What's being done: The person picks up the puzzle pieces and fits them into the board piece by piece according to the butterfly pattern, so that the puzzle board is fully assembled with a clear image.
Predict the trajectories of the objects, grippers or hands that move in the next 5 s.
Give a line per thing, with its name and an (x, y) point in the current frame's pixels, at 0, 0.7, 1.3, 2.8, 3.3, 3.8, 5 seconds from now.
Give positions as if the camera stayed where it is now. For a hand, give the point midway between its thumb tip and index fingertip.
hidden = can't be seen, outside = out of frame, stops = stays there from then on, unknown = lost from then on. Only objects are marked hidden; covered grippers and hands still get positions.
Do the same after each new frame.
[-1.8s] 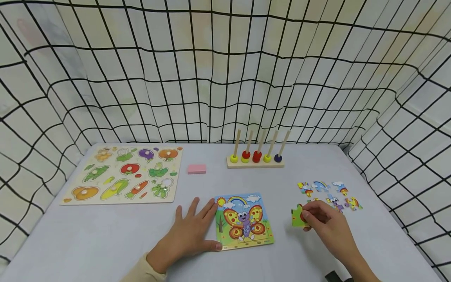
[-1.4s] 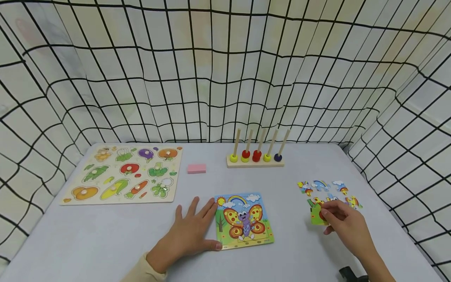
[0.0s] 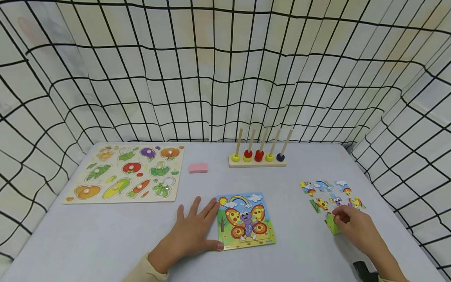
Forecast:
right hand: (323, 215) (322, 219) (322, 220) (244, 224) (237, 228) (234, 232) (232, 233)

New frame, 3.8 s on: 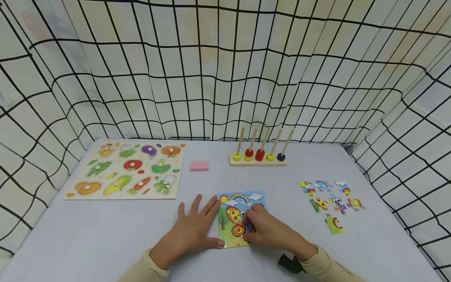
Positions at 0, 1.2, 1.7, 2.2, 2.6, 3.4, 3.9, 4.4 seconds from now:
jigsaw piece with purple butterfly body: (245, 230) (246, 229) (247, 229) (247, 229) (245, 230) (266, 218) (288, 211) (320, 207)
right hand: (234, 231) (232, 231) (234, 229) (233, 229) (233, 230) (253, 218) (277, 208) (308, 203)

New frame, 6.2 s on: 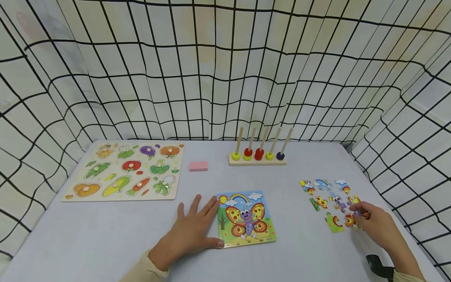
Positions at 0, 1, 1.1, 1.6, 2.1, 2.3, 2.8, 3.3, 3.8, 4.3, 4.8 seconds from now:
right hand: (341, 211) (343, 216) (343, 217) (343, 217) (343, 217) (343, 218) (341, 210) (313, 206) (282, 211) (259, 220) (249, 230)

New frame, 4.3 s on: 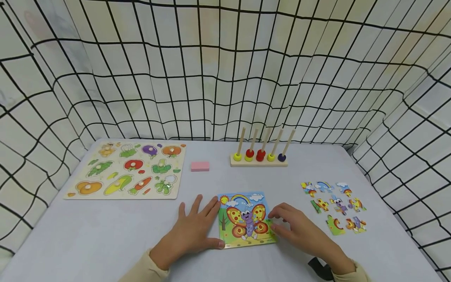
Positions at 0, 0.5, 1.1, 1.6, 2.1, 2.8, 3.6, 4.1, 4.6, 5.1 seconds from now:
right hand: (260, 221) (249, 231) (248, 232) (249, 235) (248, 236) (245, 235) (246, 234) (245, 233) (243, 234) (240, 229)

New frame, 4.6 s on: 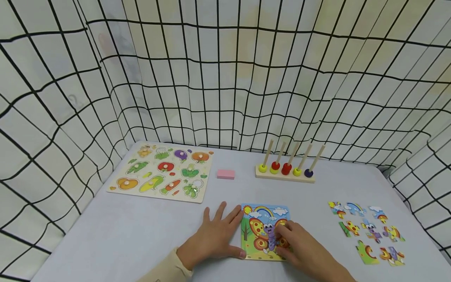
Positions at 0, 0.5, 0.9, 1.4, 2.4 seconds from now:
corner jigsaw piece with orange wing: (283, 243) (280, 242) (285, 238) (312, 231) (370, 230)
right hand: (265, 244) (262, 239) (272, 230) (299, 221) (362, 219)

